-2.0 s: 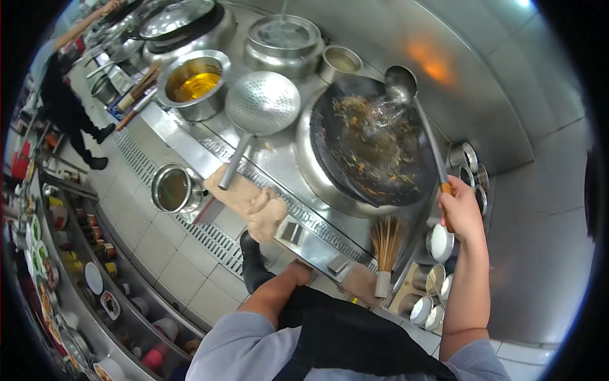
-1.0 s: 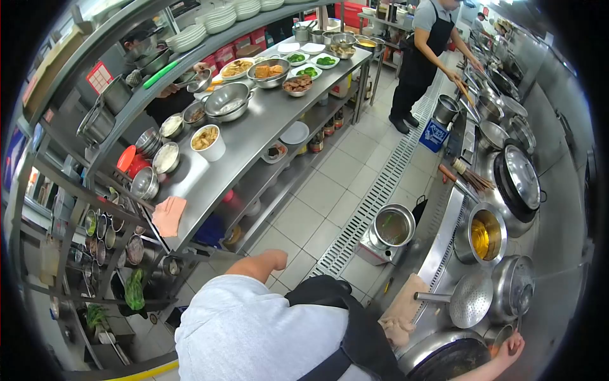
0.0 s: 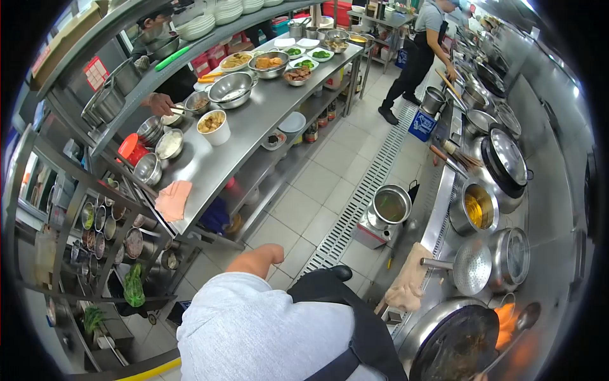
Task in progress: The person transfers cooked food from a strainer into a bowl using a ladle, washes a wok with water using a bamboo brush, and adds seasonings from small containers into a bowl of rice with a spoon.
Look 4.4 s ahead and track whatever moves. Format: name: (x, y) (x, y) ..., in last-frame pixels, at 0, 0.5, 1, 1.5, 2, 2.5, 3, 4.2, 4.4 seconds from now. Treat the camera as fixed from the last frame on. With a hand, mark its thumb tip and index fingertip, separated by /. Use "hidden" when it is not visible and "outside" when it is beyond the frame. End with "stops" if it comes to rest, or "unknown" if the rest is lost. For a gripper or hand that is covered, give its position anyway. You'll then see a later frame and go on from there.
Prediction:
steel ladle with wooden handle: (514, 338) (516, 270) (524, 287) (500, 352) (531, 281) (528, 270) (504, 351) outside outside
black wok: (459, 348) (459, 348) (459, 348) (459, 348) (459, 348) (459, 348) (459, 348) (458, 365) (460, 364)
left hand: (279, 259)/(276, 258) (271, 256)/(267, 256) (307, 226)/(303, 223) (340, 232)/(339, 226) (380, 235)/(373, 232) (424, 266)/(436, 254) (427, 255)/(443, 244) (423, 369)/(426, 360) (424, 368)/(426, 358)
right hand: (487, 363)/(484, 365) (513, 284)/(511, 288) (527, 314)/(521, 305) outside/(470, 379) (513, 296)/(511, 299) (524, 285)/(521, 285) (462, 379)/(463, 372) outside outside

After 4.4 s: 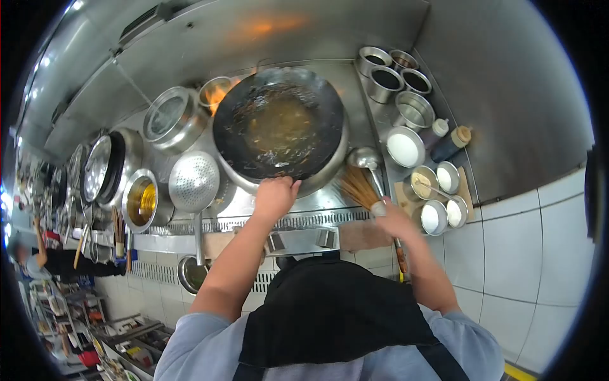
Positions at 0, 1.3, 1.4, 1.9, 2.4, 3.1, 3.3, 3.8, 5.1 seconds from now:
black wok: (279, 125) (255, 128) (255, 128) (267, 127) (267, 127) (268, 128) (267, 127) (259, 129) (259, 128)
bamboo wok brush: (364, 193) (283, 166) (301, 144) (300, 117) (299, 90) (298, 116) (281, 114) (270, 127) (242, 108)
left hand: (299, 183)/(288, 189) (253, 230)/(251, 219) (253, 224)/(250, 212) (298, 186)/(289, 191) (297, 185)/(287, 192) (295, 186)/(287, 190) (294, 192)/(286, 191) (288, 209)/(280, 184) (282, 211)/(277, 185)
right hand: (380, 219)/(385, 196) (288, 164)/(288, 158) (307, 145)/(309, 141) (304, 126)/(307, 123) (306, 109)/(307, 102) (304, 127)/(308, 123) (285, 123)/(290, 121) (267, 141)/(272, 139) (244, 122)/(248, 122)

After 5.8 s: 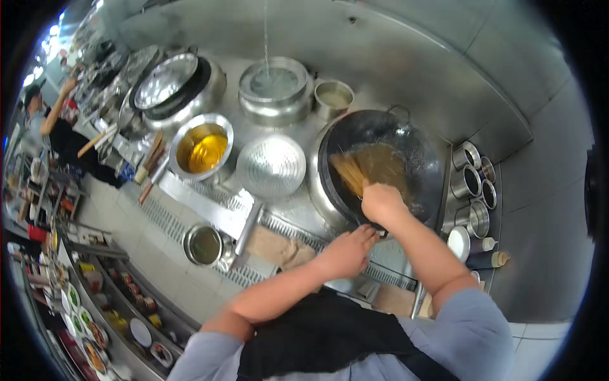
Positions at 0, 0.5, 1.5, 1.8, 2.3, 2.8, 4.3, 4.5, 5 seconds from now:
bamboo wok brush: (354, 177) (382, 145) (390, 163) (401, 148) (385, 151) (422, 159) (425, 152) (423, 194) (406, 170)
left hand: (366, 257)/(376, 233) (368, 254)/(377, 234) (367, 255)/(376, 234) (368, 255)/(376, 233) (367, 254)/(377, 234) (368, 252)/(377, 233) (370, 253)/(377, 235) (383, 244)/(379, 235) (386, 239)/(375, 239)
right hand: (370, 189)/(373, 183) (385, 166)/(389, 163) (397, 180)/(398, 175) (405, 172)/(406, 168) (401, 170)/(399, 163) (423, 184)/(426, 183) (444, 167)/(441, 157) (440, 191)/(436, 183) (417, 181)/(416, 179)

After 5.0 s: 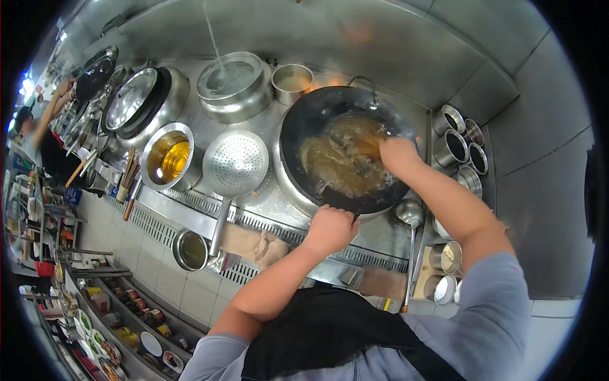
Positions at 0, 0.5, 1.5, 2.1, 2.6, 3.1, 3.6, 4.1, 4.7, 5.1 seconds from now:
bamboo wok brush: (373, 145) (353, 124) (306, 136) (321, 188) (338, 179) (362, 152) (367, 144) (333, 181) (391, 154) (319, 168)
left hand: (356, 224)/(345, 224) (353, 228)/(347, 222) (233, 333)/(230, 334) (229, 314)/(228, 313) (227, 307)/(224, 305) (231, 324)/(230, 324) (232, 313)/(230, 312) (233, 312)/(231, 312) (234, 301)/(232, 301) (270, 276)/(268, 272)
right hand: (386, 154)/(387, 153) (365, 144)/(364, 136) (320, 155)/(324, 137) (343, 196)/(343, 186) (354, 182)/(356, 178) (370, 163)/(372, 157) (375, 156)/(376, 148) (356, 197)/(354, 182) (399, 172)/(401, 164) (343, 184)/(343, 171)

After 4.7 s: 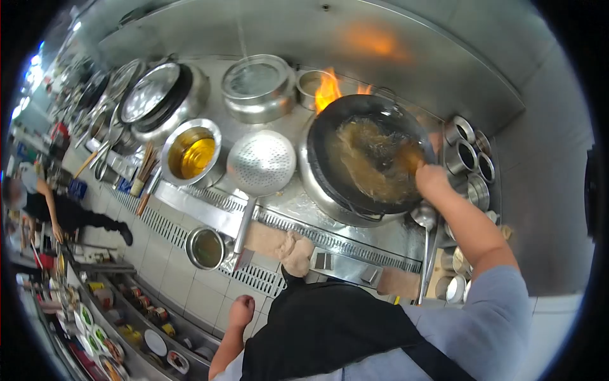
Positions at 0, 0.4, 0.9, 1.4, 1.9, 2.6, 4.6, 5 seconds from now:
steel ladle with wooden handle: (426, 248) (426, 248) (426, 248) (426, 248) (426, 248) (426, 248) (470, 212) (318, 95)
black wok: (371, 154) (371, 154) (375, 155) (372, 156) (379, 176) (374, 141) (375, 154) (370, 154)
bamboo wok brush: (412, 160) (351, 170) (426, 92) (434, 139) (456, 245) (463, 258) (407, 255) (407, 255)
left hand: (252, 300)/(250, 301) (301, 272)/(298, 269) (376, 236)/(380, 215) (381, 222)/(370, 223) (391, 249)/(376, 248) (401, 207)/(379, 210) (367, 242)/(359, 233) (252, 297)/(245, 295)
right hand: (419, 177)/(421, 169) (373, 185)/(371, 174) (428, 113)/(430, 112) (444, 153)/(438, 145) (468, 271)/(468, 250) (471, 282)/(472, 261) (441, 253)/(444, 236) (342, 138)/(342, 139)

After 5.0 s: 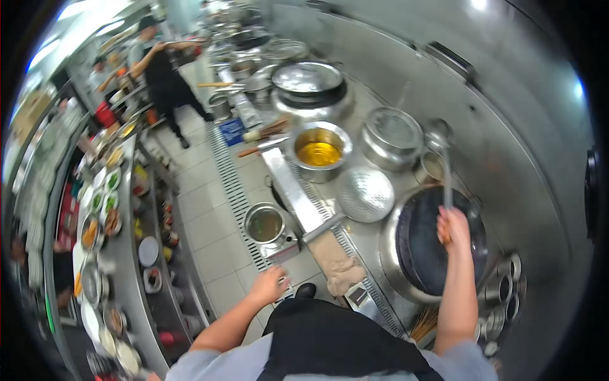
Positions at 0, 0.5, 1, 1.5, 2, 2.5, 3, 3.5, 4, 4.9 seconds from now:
steel ladle with wooden handle: (446, 171) (404, 140) (449, 160) (471, 244) (434, 147) (410, 146) (449, 168) (470, 241) (442, 188) (399, 150)
perforated steel strainer: (364, 194) (364, 194) (364, 194) (364, 194) (364, 194) (364, 194) (364, 194) (365, 195) (394, 173) (364, 199)
left hand: (289, 281)/(284, 276) (247, 299)/(243, 299) (263, 294)/(259, 293) (254, 315)/(251, 312) (244, 320)/(239, 321) (229, 321)/(225, 322) (252, 276)/(246, 276) (318, 237)/(314, 238) (365, 209)/(361, 210) (322, 234)/(322, 234)
right hand: (442, 210)/(441, 211) (407, 146)/(408, 149) (478, 196)/(463, 191) (479, 273)/(469, 270) (441, 173)/(439, 176) (410, 149)/(410, 151) (467, 198)/(454, 190) (475, 275)/(468, 271) (447, 217)/(445, 217) (397, 152)/(395, 152)

